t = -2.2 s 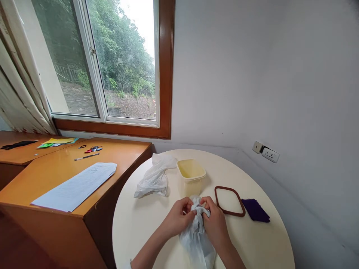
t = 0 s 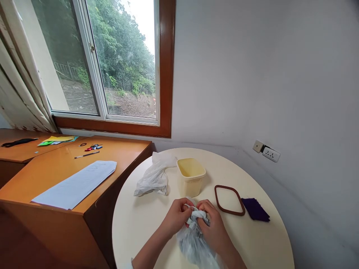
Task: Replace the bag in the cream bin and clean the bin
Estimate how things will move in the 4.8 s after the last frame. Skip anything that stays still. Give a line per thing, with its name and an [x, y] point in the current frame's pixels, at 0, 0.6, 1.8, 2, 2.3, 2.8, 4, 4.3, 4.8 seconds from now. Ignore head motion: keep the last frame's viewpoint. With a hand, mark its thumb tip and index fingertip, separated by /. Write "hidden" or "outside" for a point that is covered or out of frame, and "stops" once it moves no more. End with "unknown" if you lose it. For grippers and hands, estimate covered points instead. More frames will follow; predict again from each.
white plastic bag with crumpled trash: [196, 238] [197, 235] [198, 222] [199, 221] [200, 224] [198, 222] [196, 220] [198, 218] [204, 207]
left hand: [195, 208]/[195, 210] [197, 206]/[197, 201] [195, 204]/[195, 204] [197, 206]/[193, 209] [198, 204]/[194, 203] [190, 198]/[189, 194] [188, 184]/[188, 180] [193, 183]/[195, 177] [195, 215]/[187, 191]
right hand: [201, 216]/[201, 217] [202, 213]/[202, 216] [202, 211]/[207, 214] [204, 210]/[210, 213] [206, 212]/[213, 218] [208, 210]/[207, 214] [208, 222]/[201, 202] [204, 209]/[203, 212] [213, 183]/[211, 187]

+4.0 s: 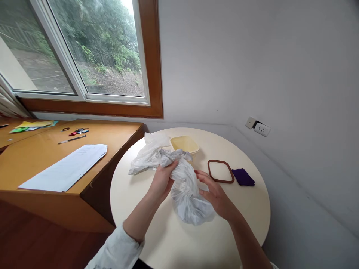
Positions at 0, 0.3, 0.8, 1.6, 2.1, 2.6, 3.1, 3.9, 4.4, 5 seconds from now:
white plastic bag with crumpled trash: [188, 191] [190, 189] [196, 179] [190, 130] [185, 133] [189, 135] [189, 141] [189, 142] [190, 139] [190, 144]
left hand: [180, 159]/[180, 156] [184, 157]/[186, 152] [188, 187]/[179, 166] [189, 151]/[182, 139] [182, 138]/[176, 136] [184, 142]/[184, 131] [186, 150]/[182, 152] [186, 151]/[184, 150] [187, 145]/[184, 149] [191, 152]/[192, 150]
right hand: [200, 191]/[193, 175] [196, 181]/[195, 184] [205, 157]/[203, 160] [216, 98]/[212, 103] [206, 120]/[207, 123] [199, 122]/[202, 126] [194, 128]/[195, 131] [192, 127]/[192, 133] [194, 120]/[193, 122] [194, 128]/[193, 128]

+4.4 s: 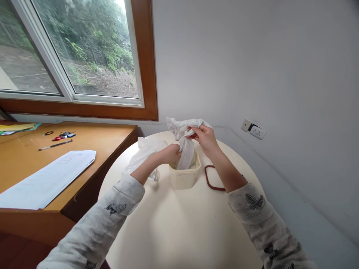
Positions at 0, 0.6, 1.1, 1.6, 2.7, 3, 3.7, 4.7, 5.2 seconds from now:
white plastic bag with crumpled trash: [186, 147] [187, 152] [186, 150] [191, 150] [182, 176] [179, 180] [179, 179] [181, 171] [181, 157]
left hand: [183, 153]/[180, 157] [188, 160]/[188, 158] [181, 136]/[179, 137] [166, 136]/[163, 137] [169, 187]/[177, 165] [164, 176]/[166, 164] [153, 162]/[152, 166] [157, 150]/[158, 153] unknown
right hand: [191, 127]/[189, 129] [191, 136]/[190, 135] [200, 140]/[197, 135] [219, 148]/[216, 141] [179, 205]/[184, 185] [183, 190]/[184, 192] [206, 167]/[205, 160] [211, 154]/[210, 152] [200, 148]/[197, 152]

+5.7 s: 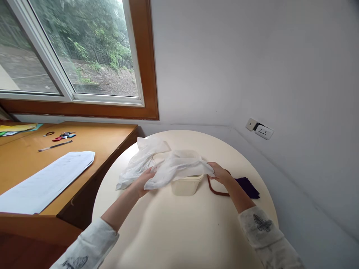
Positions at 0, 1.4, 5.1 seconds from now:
white plastic bag with crumpled trash: [179, 167] [182, 186] [183, 193]
small cream plastic bin: [187, 180] [187, 180] [187, 187]
left hand: [163, 173]/[163, 165] [172, 211]/[182, 214] [176, 181]/[177, 180]
right hand: [203, 168]/[206, 171] [214, 198]/[206, 195] [201, 180]/[195, 176]

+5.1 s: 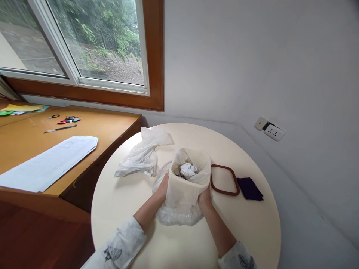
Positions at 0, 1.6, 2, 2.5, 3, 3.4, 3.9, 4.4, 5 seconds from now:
white plastic bag with crumpled trash: [184, 187] [183, 189] [183, 189] [183, 189] [185, 190] [179, 195] [179, 199] [178, 202] [175, 199]
small cream plastic bin: [188, 182] [186, 184] [186, 184] [187, 184] [188, 187] [183, 207] stops
left hand: [177, 175]/[179, 173] [172, 172]/[172, 170] [173, 172]/[169, 164] [173, 168]/[175, 166] [167, 164]/[170, 163] [177, 154]/[179, 153] [179, 157]/[172, 163] [178, 158]/[167, 161] [178, 154]/[170, 159]
right hand: [204, 175]/[198, 171] [204, 173]/[200, 169] [205, 173]/[204, 172] [205, 172]/[204, 173] [219, 174]/[218, 169] [202, 202]/[201, 188] [209, 197]/[205, 195] [200, 201]/[193, 204] [194, 209]/[193, 194]

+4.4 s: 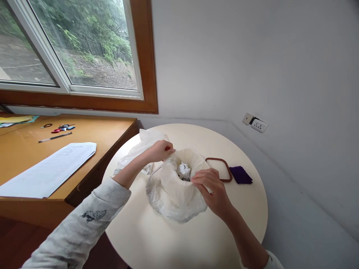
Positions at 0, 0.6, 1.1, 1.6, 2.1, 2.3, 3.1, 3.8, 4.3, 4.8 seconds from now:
white plastic bag with crumpled trash: [179, 185] [177, 184] [175, 186] [178, 186] [179, 193] [180, 194] [183, 198] [183, 198] [183, 196] [186, 200]
small cream plastic bin: [185, 180] [185, 180] [185, 180] [185, 180] [185, 180] [185, 180] [187, 190] [186, 190] [187, 189] [189, 191]
left hand: [176, 151]/[167, 155] [176, 148]/[169, 153] [172, 149]/[168, 153] [174, 146]/[173, 148] [178, 158]/[179, 156] [180, 155]/[181, 151] [172, 197]/[179, 195] [168, 198]/[173, 200] [177, 196]/[158, 160] [189, 201]/[180, 175]
right hand: [197, 182]/[192, 185] [193, 188]/[191, 176] [199, 190]/[192, 188] [204, 191]/[197, 183] [205, 174]/[200, 172] [204, 174]/[199, 173] [186, 191]/[188, 190] [184, 193]/[185, 192] [196, 151]/[189, 150] unknown

